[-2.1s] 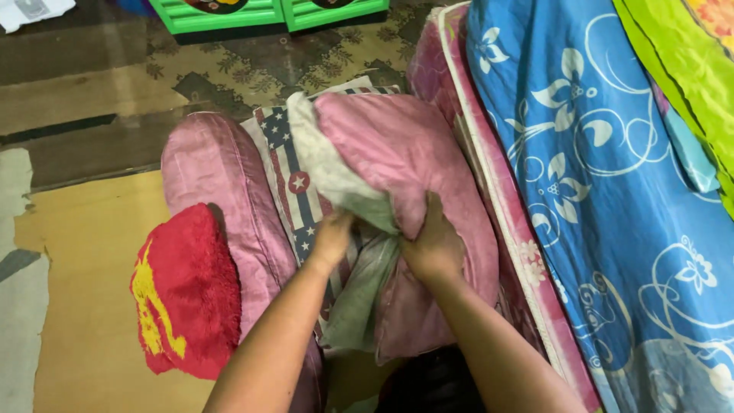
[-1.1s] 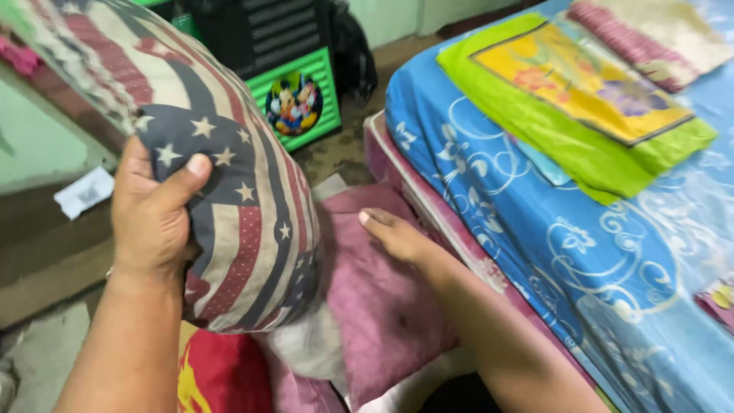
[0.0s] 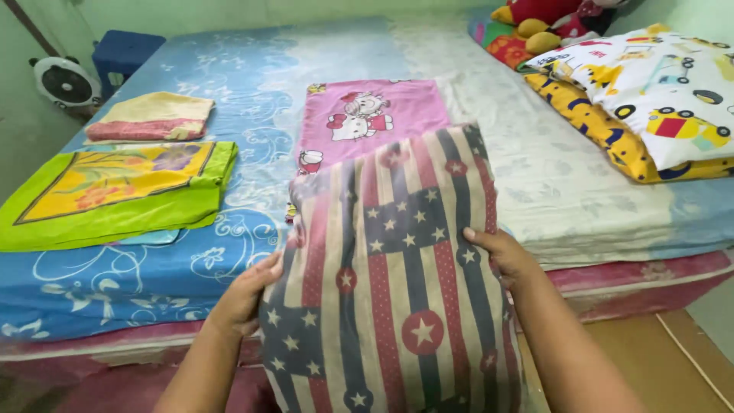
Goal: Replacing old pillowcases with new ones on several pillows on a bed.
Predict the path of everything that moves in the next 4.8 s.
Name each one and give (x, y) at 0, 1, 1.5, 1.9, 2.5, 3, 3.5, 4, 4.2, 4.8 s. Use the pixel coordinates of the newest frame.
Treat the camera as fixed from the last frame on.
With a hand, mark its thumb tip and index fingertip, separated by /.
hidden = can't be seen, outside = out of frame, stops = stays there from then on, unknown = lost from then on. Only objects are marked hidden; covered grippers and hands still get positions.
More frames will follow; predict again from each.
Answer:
stars-and-stripes pillow: (390, 281) (392, 254) (388, 245) (388, 242) (390, 243) (396, 238) (402, 243) (396, 260) (396, 260) (395, 276)
pink Hello Kitty pillowcase: (373, 126) (378, 135) (371, 130) (368, 128) (370, 130) (374, 125) (373, 134) (382, 145) (380, 146) (385, 162)
left hand: (274, 260)/(297, 249) (298, 218)/(300, 217) (291, 196)/(290, 199) (290, 179)/(287, 180) (292, 189)/(285, 188) (292, 208)/(300, 207) (294, 185)/(297, 193) (318, 211)/(308, 211) (327, 224)/(314, 219) (321, 234)/(324, 228)
right hand: (472, 228)/(457, 227) (469, 205)/(467, 199) (468, 189)/(464, 183) (458, 174)/(452, 176) (457, 195)/(453, 198) (465, 180)/(459, 179) (485, 172)/(475, 173) (474, 201)/(481, 203) (480, 211)/(482, 214) (489, 221)/(491, 223)

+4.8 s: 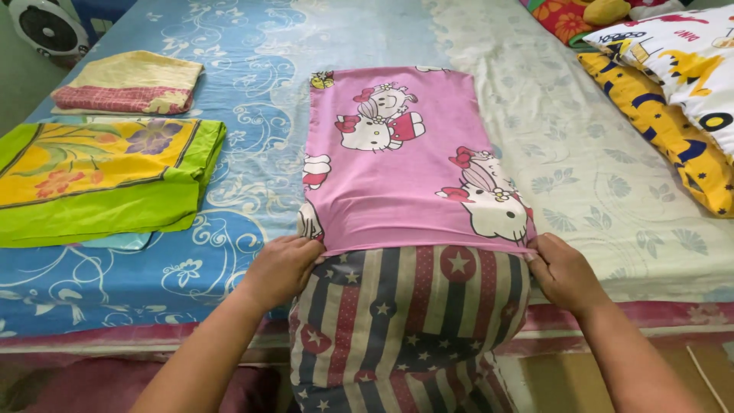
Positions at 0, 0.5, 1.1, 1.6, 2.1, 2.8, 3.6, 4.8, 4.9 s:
stars-and-stripes pillow: (407, 321) (408, 318) (425, 279) (387, 226) (384, 231) (394, 189) (390, 202) (388, 177) (386, 178)
pink Hello Kitty pillowcase: (404, 163) (404, 159) (409, 145) (375, 106) (380, 121) (391, 13) (375, 96) (397, 2) (378, 70)
left hand: (316, 257)/(320, 249) (309, 263)/(307, 250) (308, 212)/(303, 188) (303, 154)/(303, 155) (287, 172)/(291, 162) (300, 120)/(301, 115) (311, 173)/(316, 155) (309, 112)/(318, 84) (308, 137)/(321, 116)
right hand: (531, 249)/(533, 251) (513, 251)/(514, 244) (539, 161)/(569, 135) (464, 128)/(464, 126) (477, 184)/(471, 175) (469, 119)/(471, 111) (446, 158)/(443, 151) (447, 93)/(449, 71) (453, 130)/(453, 96)

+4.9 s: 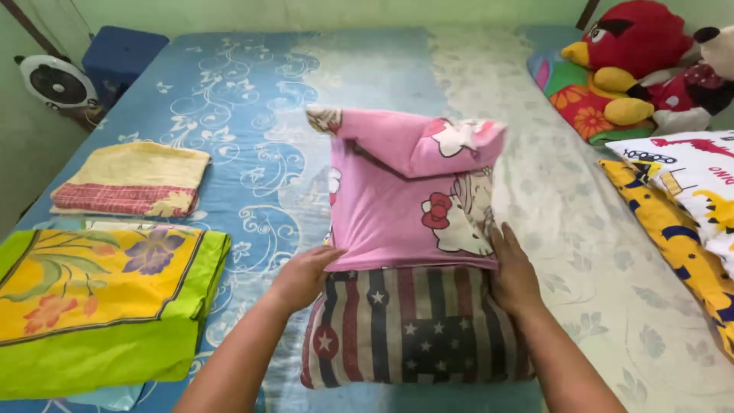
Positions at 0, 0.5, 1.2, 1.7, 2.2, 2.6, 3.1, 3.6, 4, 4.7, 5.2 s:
stars-and-stripes pillow: (413, 321) (418, 359) (401, 356) (421, 399) (414, 348) (414, 337) (431, 230) (454, 212) (457, 293) outside outside
pink Hello Kitty pillowcase: (411, 193) (411, 224) (409, 229) (440, 261) (409, 232) (410, 223) (390, 156) (362, 160) (415, 187) (422, 301) (411, 269)
left hand: (325, 265)/(343, 241) (318, 299)/(324, 292) (295, 277)/(306, 271) (342, 277)/(351, 254) (309, 307)/(322, 281) (322, 298)/(331, 277) (333, 240)/(332, 227) (315, 210)/(320, 208) (299, 241)/(302, 251) (362, 266)/(351, 258) (388, 285)/(386, 271)
right hand: (492, 264)/(494, 226) (503, 294)/(498, 288) (508, 291)/(506, 285) (508, 273)/(500, 250) (506, 288)/(501, 270) (507, 288)/(507, 279) (506, 248)/(502, 227) (535, 219)/(531, 221) (569, 213)/(547, 216) (478, 256)/(482, 241) (462, 269)/(463, 268)

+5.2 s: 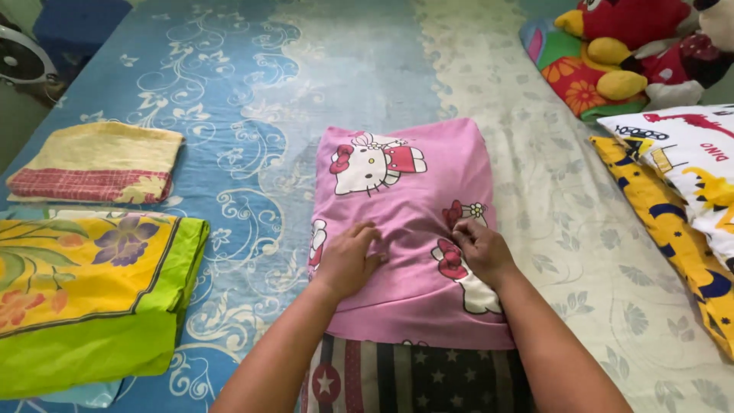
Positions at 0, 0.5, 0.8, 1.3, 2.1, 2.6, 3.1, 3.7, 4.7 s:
stars-and-stripes pillow: (413, 376) (413, 378) (418, 381) (416, 383) (413, 386) (419, 366) (425, 344) (426, 355) outside
pink Hello Kitty pillowcase: (404, 235) (408, 254) (416, 258) (425, 268) (440, 273) (435, 246) (410, 225) (405, 234) (433, 304)
left hand: (381, 252)/(378, 238) (379, 259)/(379, 255) (344, 275)/(352, 260) (358, 245)/(361, 233) (340, 252)/(344, 264) (384, 233)/(380, 206) (341, 245)/(330, 236) (393, 337)/(387, 299) (342, 412)/(353, 401)
right hand: (455, 234)/(456, 233) (455, 239)/(454, 233) (477, 276)/(456, 256) (484, 222)/(464, 224) (509, 271)/(510, 254) (484, 218)/(483, 203) (501, 240)/(505, 218) (457, 305)/(456, 281) (535, 375)/(545, 364)

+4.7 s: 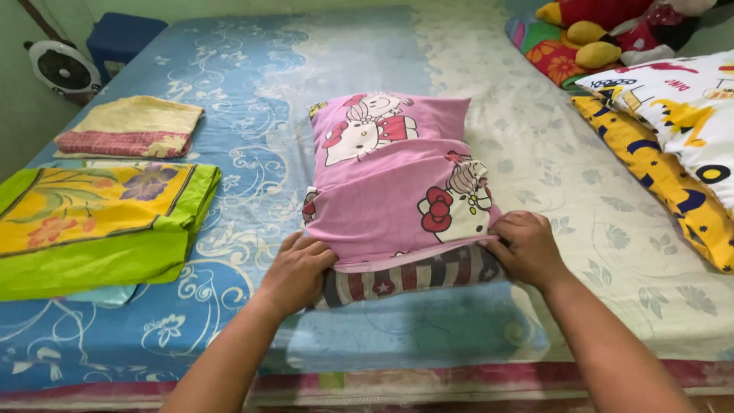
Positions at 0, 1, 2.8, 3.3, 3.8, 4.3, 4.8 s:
stars-and-stripes pillow: (407, 279) (407, 233) hidden hidden hidden hidden hidden
pink Hello Kitty pillowcase: (396, 184) (387, 156) hidden (392, 63) (382, 135) (376, 196) (378, 194)
left hand: (323, 273)/(332, 265) (308, 205)/(298, 217) unknown
right hand: (484, 242)/(492, 233) (522, 196)/(518, 193) unknown

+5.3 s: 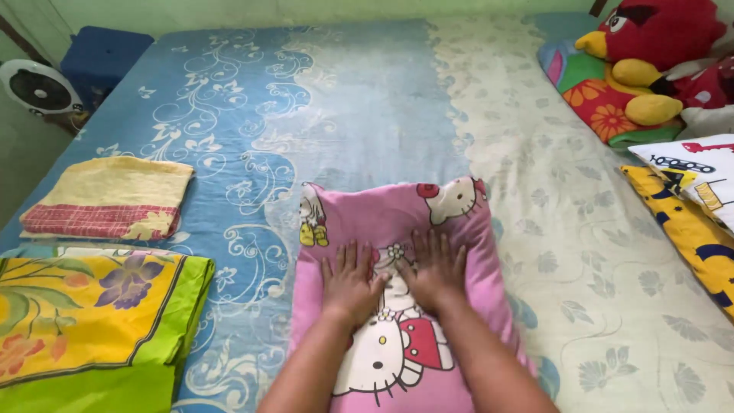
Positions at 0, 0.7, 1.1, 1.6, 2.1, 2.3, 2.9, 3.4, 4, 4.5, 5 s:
pink Hello Kitty pillowcase: (399, 298) (399, 301) (407, 304) (405, 300) (399, 75) (396, 228) (383, 293) (384, 273) (384, 273) (395, 297) (525, 350)
left hand: (388, 271)/(365, 236) (377, 252)/(356, 225) (380, 250)/(361, 224) (320, 207)/(319, 211) (155, 92)/(142, 50) (257, 280)/(273, 257) (388, 309)/(367, 271) (376, 263)/(355, 232) (373, 261)/(354, 232) (318, 283)/(298, 275) (436, 296)/(445, 282)
right hand: (401, 256)/(421, 222) (424, 250)/(444, 226) (429, 249)/(449, 224) (476, 205)/(482, 214) (663, 77)/outside (557, 270)/(544, 245) (401, 300)/(419, 264) (405, 249)/(424, 221) (410, 216)/(432, 186) (455, 278)/(471, 268) (654, 302)/(671, 271)

